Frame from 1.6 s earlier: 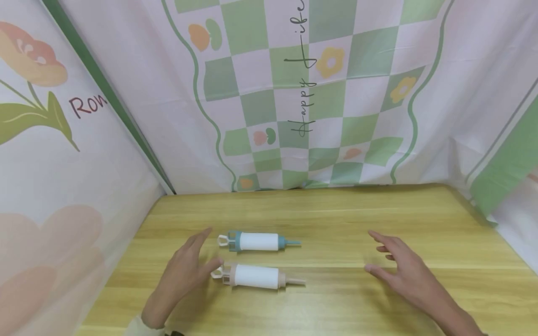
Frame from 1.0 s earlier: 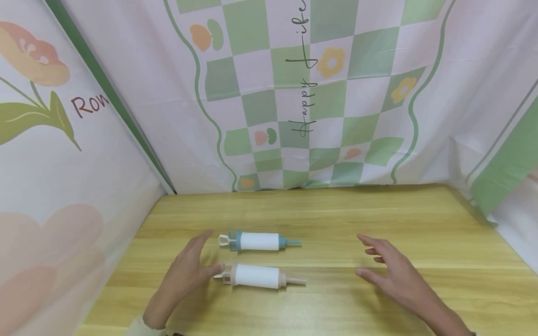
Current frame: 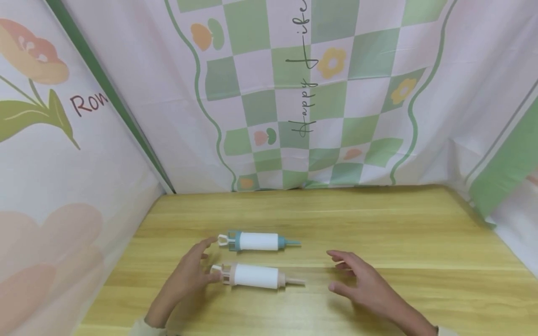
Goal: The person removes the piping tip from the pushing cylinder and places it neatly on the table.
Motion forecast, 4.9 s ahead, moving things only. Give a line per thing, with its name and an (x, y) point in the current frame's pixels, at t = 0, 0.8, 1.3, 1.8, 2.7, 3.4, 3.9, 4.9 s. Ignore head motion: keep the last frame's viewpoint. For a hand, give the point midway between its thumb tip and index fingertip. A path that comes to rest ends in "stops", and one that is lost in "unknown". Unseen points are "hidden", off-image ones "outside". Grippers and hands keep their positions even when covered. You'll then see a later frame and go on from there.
left hand: (231, 256) (233, 262) (237, 265) (241, 265) (245, 268) (246, 269) (248, 274) (248, 275)
right hand: (339, 268) (329, 271) (325, 269) (319, 272) (309, 274) (303, 278) (301, 280) (294, 280)

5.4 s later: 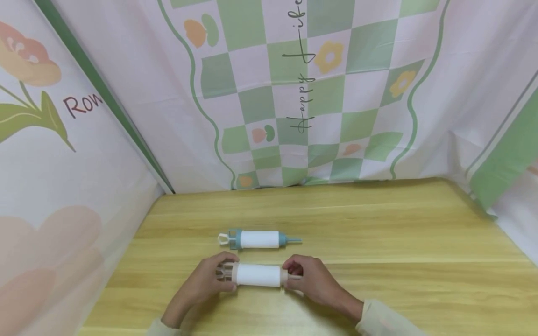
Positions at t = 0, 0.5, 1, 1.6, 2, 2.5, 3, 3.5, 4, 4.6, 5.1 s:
white and pink pushing cylinder: (254, 275) (254, 275) (256, 273) (261, 272) (268, 269) (274, 267) (277, 268) (278, 267) (279, 264) stops
pink piping tip with collar: (291, 277) (289, 277) (294, 275) (301, 273) (310, 270) (316, 268) (319, 268) (320, 267) stops
left hand: (250, 274) (250, 274) (250, 272) (255, 270) (260, 269) (267, 267) (269, 266) (269, 267) (272, 265) stops
right hand: (294, 278) (295, 278) (296, 274) (304, 272) (311, 268) (318, 266) (320, 266) (322, 265) (325, 260) (325, 257) (325, 261)

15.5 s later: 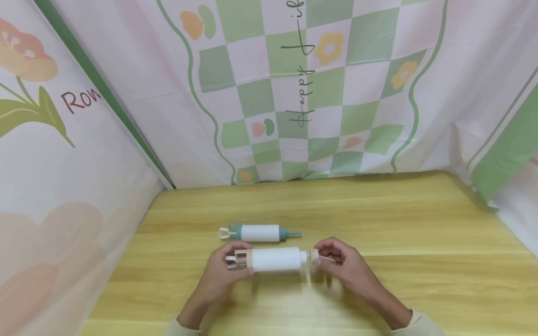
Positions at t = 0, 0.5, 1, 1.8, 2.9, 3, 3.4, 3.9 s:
white and pink pushing cylinder: (271, 259) (263, 259) (258, 261) stops
left hand: (264, 259) (256, 259) (252, 261) stops

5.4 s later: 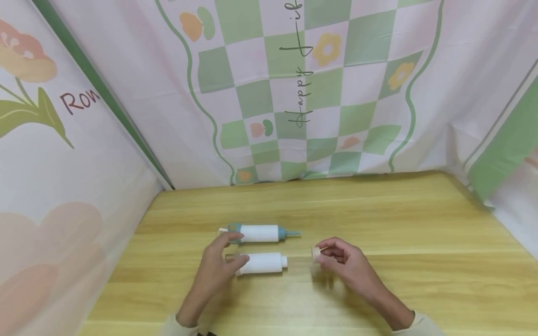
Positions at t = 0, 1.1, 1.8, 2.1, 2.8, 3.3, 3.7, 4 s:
left hand: (257, 247) (298, 247) (318, 254) (321, 256) (319, 250) stops

